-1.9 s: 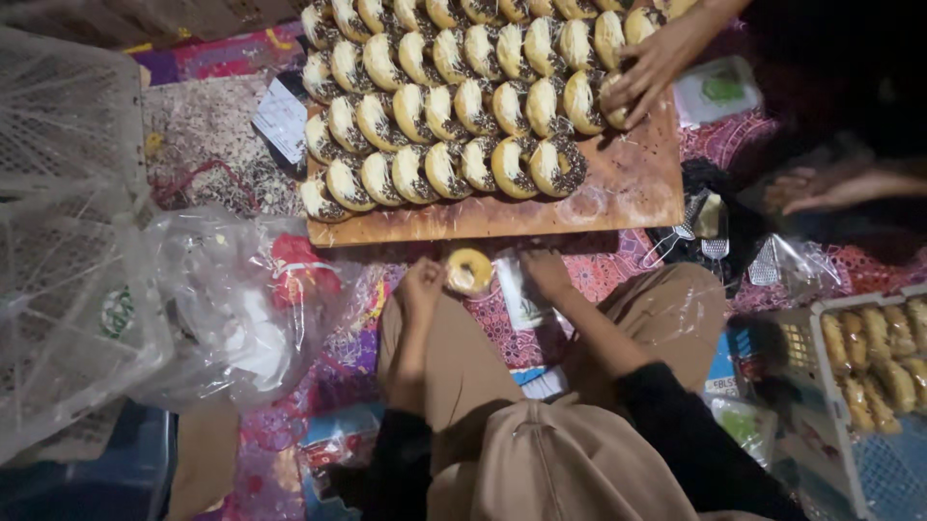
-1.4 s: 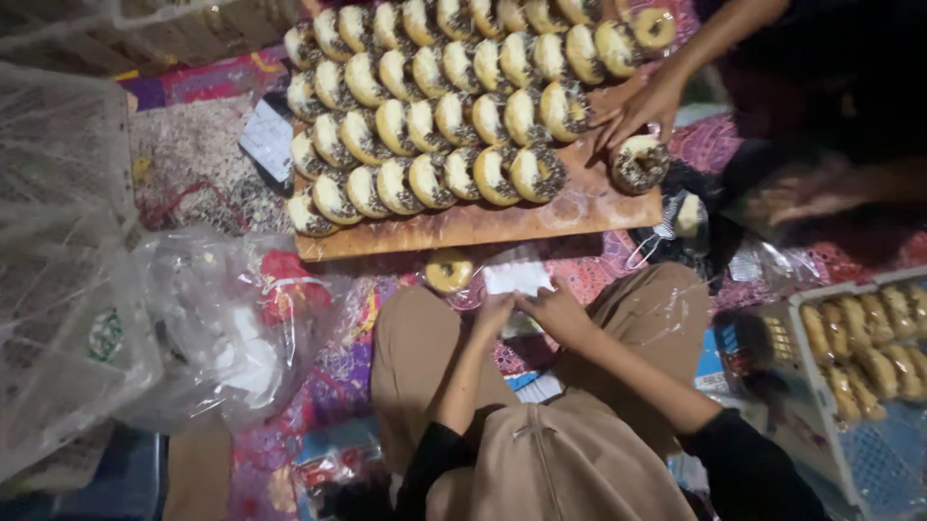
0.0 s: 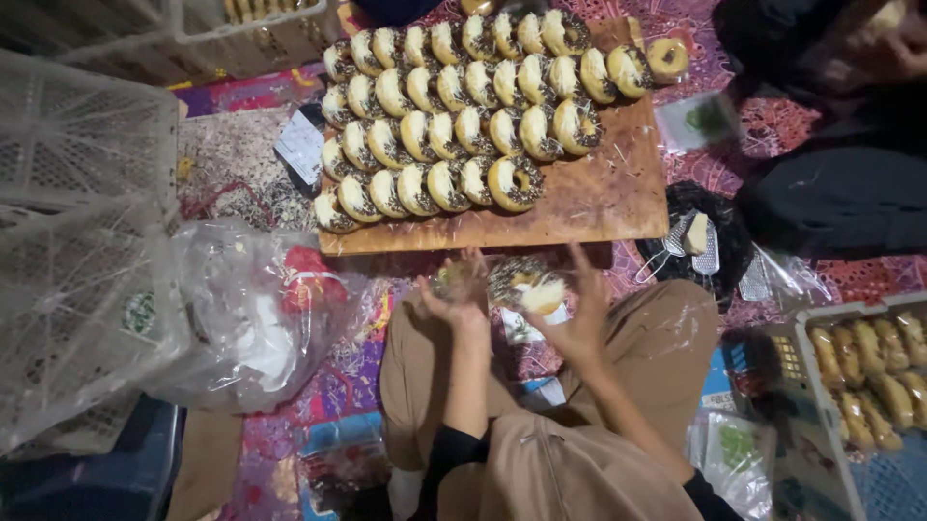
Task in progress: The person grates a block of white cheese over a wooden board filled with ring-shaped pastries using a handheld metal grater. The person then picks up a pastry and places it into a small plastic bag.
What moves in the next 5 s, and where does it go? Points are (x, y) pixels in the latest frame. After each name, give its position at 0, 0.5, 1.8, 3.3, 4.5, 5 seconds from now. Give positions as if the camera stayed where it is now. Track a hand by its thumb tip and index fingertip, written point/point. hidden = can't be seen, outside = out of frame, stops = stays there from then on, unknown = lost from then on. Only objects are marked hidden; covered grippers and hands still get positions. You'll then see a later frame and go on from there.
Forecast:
ring pastry with cheese and chocolate: (530, 287) (497, 292) (498, 300) (451, 344) (462, 284) (462, 284)
ring pastry with cheese and chocolate: (514, 182) (514, 182) (514, 182) (514, 182) (514, 182) (564, 201)
small clear bag with green logo: (458, 281) (463, 286) (496, 304) (451, 344) (462, 284) (462, 284)
small clear bag with green logo: hidden hidden hidden (535, 313) (507, 275) (400, 303)
left hand: (421, 279)/(447, 260) (451, 282)/(447, 241) (498, 315)/(490, 280) (428, 354)/(424, 356) (482, 290)/(473, 256) (378, 284)/(388, 272)
right hand: (525, 309)/(576, 241) (502, 326)/(542, 254) (549, 314)/(577, 266) (480, 341)/(480, 348) (522, 321)/(514, 294) (548, 230)/(586, 186)

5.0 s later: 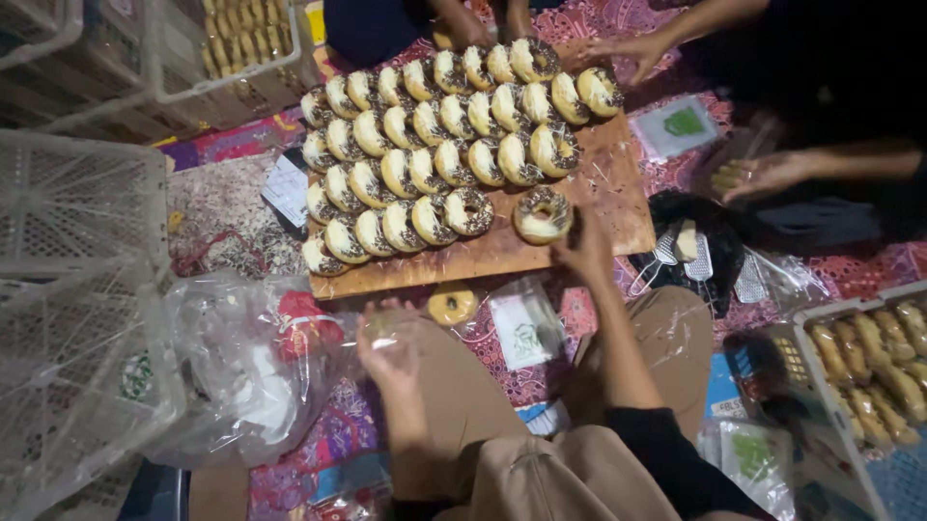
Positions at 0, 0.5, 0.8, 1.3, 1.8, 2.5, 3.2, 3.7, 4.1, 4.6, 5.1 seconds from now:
wrapped ring pastry: hidden hidden hidden hidden hidden hidden hidden hidden (585, 371) (749, 464) (863, 456)
ring pastry with cheese and chocolate: (452, 304) (452, 304) (452, 304) (452, 304) (452, 304) (452, 304) (452, 304) (530, 328) (601, 350) (795, 449) (893, 451)
ring pastry with cheese and chocolate: (543, 216) (524, 282) (499, 315) (456, 308) (548, 401) (500, 384) (451, 354) (453, 314) (599, 331) (778, 421) (901, 445)
small clear bag with green logo: (452, 304) (452, 304) (452, 304) (452, 304) (452, 304) (452, 304) (452, 304) (530, 328) (601, 350) (795, 449) (893, 451)
small clear bag with green logo: (388, 333) (438, 304) (478, 301) (456, 306) (544, 384) (499, 380) (452, 353) (453, 314) (598, 331) (775, 420) (900, 445)
left hand: (365, 315)/(375, 303) (407, 297)/(426, 283) (456, 305)/(472, 279) (468, 314)/(483, 280) (526, 335)/(520, 323) (479, 371)/(481, 365) (431, 372)/(425, 376) (456, 300)/(458, 303) (587, 410)/(564, 326) (735, 520)/(768, 422) (608, 345)/(591, 308)
right hand: (530, 245)/(563, 199) (514, 297)/(571, 223) (487, 342)/(518, 265) (507, 328)/(531, 275) (552, 353)/(533, 300) (588, 325)/(573, 295) (475, 363)/(489, 369) (455, 319)/(455, 314) (579, 383)/(611, 333) (740, 493)/(782, 437) (856, 464)/(871, 436)

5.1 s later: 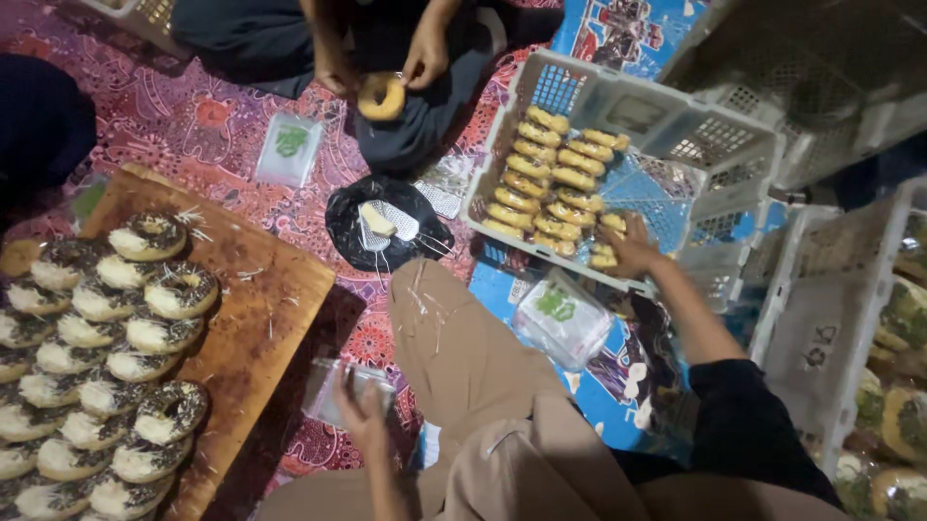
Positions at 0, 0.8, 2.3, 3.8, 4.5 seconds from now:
ring pastry with cheese and chocolate: (171, 412) (171, 412) (171, 412) (171, 412) (195, 399)
small clear bag with green logo: (348, 394) (348, 394) (348, 394) (328, 408) outside
left hand: (375, 390)/(342, 373) (304, 430)/(314, 414) (321, 429)/(328, 412) (367, 435)/(368, 419) outside
right hand: (605, 261)/(597, 234) (592, 143)/(632, 130) (546, 242)/(539, 222) (343, 448)/(315, 426) (224, 406)/(199, 353)

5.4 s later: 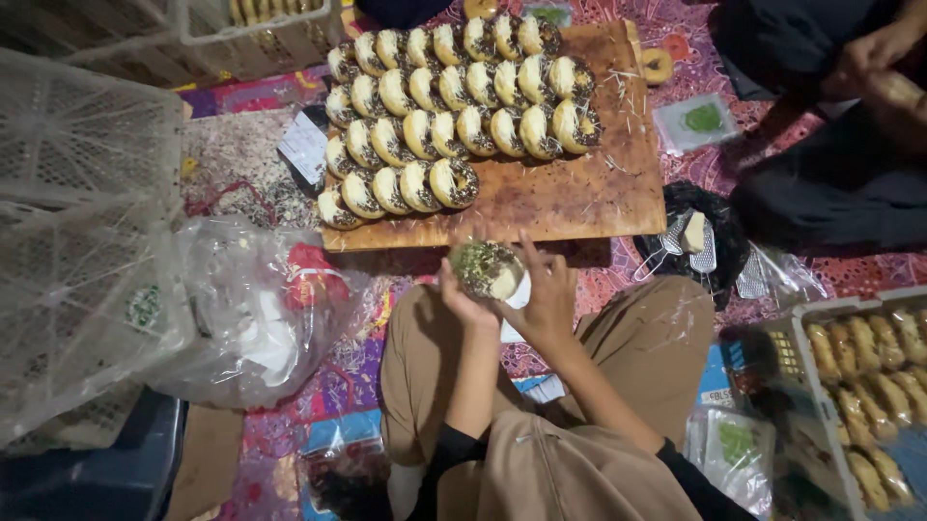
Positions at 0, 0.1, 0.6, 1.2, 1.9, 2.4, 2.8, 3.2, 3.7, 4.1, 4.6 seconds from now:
ring pastry with cheese and chocolate: (488, 269) (490, 271) (524, 286) (565, 297) (440, 305) (469, 271) (473, 280) stops
ring pastry with cheese and chocolate: (453, 182) (453, 182) (453, 182) (453, 182) (453, 182) (453, 182) (453, 182) (453, 182) (453, 182) (505, 223) (465, 262)
small clear bag with green logo: (478, 263) (487, 268) (525, 286) (566, 297) (440, 305) (469, 271) (473, 280) stops
small clear bag with green logo: hidden hidden hidden hidden hidden hidden (522, 284) (425, 274) (370, 306) (425, 269) (461, 260)
left hand: (444, 264)/(453, 244) (455, 263)/(460, 240) (498, 285)/(487, 258) (543, 317)/(538, 310) (417, 301)/(413, 310) (459, 276)/(449, 270) (541, 299)/(548, 302) (380, 278)/(388, 267) (340, 306)/(359, 288) (393, 272)/(424, 252) (442, 264)/(455, 245)
right hand: (489, 304)/(530, 236) (493, 300)/(545, 234) (528, 304)/(533, 260) (556, 323)/(556, 313) (478, 305)/(474, 305) (526, 302)/(525, 297) (545, 318)/(538, 308) (454, 261)/(461, 250) (493, 226)/(530, 172) (497, 244)/(550, 184) (493, 289)/(513, 220)

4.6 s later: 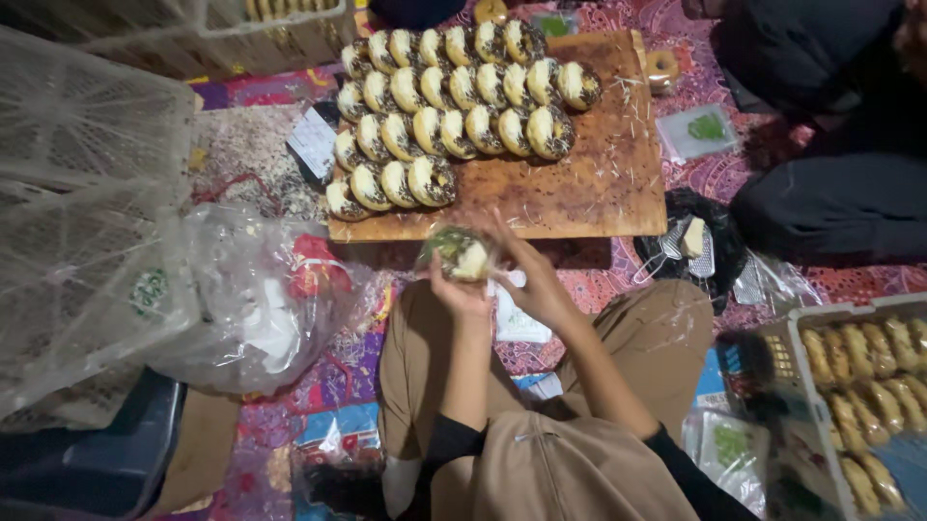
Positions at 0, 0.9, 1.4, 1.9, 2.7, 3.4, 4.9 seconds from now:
ring pastry with cheese and chocolate: (461, 255) (538, 264) (473, 290) (455, 299) (469, 276) stops
ring pastry with cheese and chocolate: (432, 179) (432, 179) (432, 179) (432, 179) (432, 179) (509, 177) hidden
small clear bag with green logo: (456, 252) (537, 264) (473, 288) (455, 299) (469, 276) stops
small clear bag with green logo: hidden hidden hidden hidden (509, 288) (359, 295) (519, 274)
left hand: (438, 257)/(452, 239) (525, 297)/(519, 292) (447, 248)/(446, 250) (440, 306)/(431, 312) (520, 304)/(512, 280) (324, 302)/(352, 274) (485, 273)/(487, 258)
right hand: (487, 279)/(508, 212) (546, 304)/(546, 289) (508, 277)/(506, 254) (508, 309)/(513, 302) (511, 296)/(510, 256) (515, 215)/(549, 168) (527, 305)/(511, 262)

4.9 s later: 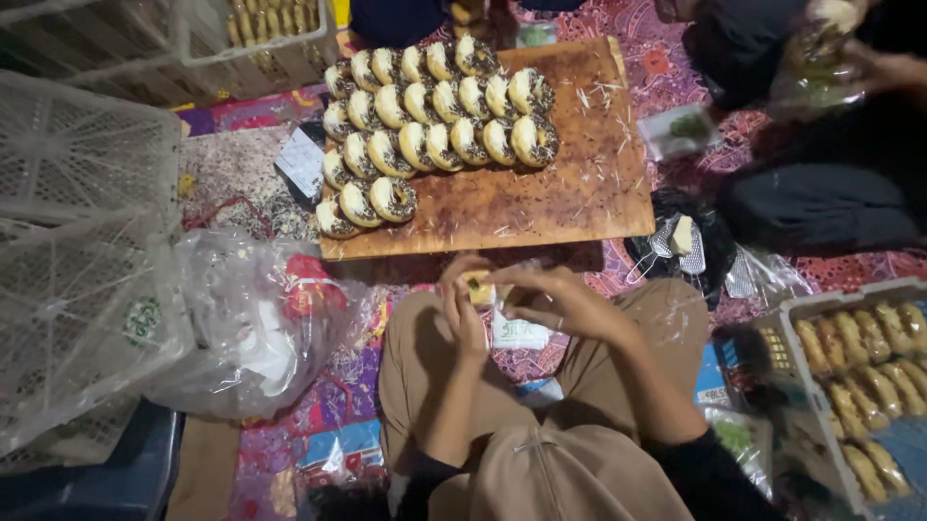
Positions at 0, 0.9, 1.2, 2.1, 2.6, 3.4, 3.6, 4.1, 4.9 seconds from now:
ring pastry with cheese and chocolate: hidden (478, 302) (453, 302) (466, 279) (461, 280) (461, 280) (461, 280) hidden hidden
ring pastry with cheese and chocolate: (392, 198) (392, 198) (392, 198) (392, 198) (392, 198) (495, 198) (474, 238) (445, 275) (544, 315)
small clear bag with green logo: (510, 279) (478, 302) (453, 299) (466, 279) (461, 280) (461, 280) (461, 280) hidden hidden
small clear bag with green logo: hidden hidden hidden (512, 311) (415, 269) (389, 300) (404, 285) (439, 270) (541, 306)
left hand: (478, 280)/(479, 265) (473, 306)/(471, 305) (433, 264)/(430, 268) (476, 297)/(456, 274) (406, 286)/(403, 269) (363, 297)/(376, 281) (370, 290)/(387, 270) (428, 275)/(442, 248) (517, 291)/(516, 280)
right hand: (519, 309)/(501, 268) (615, 298)/(624, 282) (487, 289)/(486, 275) (526, 311)/(528, 311) (433, 302)/(423, 281) (494, 224)/(525, 169) (479, 260)/(513, 198) (457, 306)/(491, 233) (559, 275)/(545, 234)

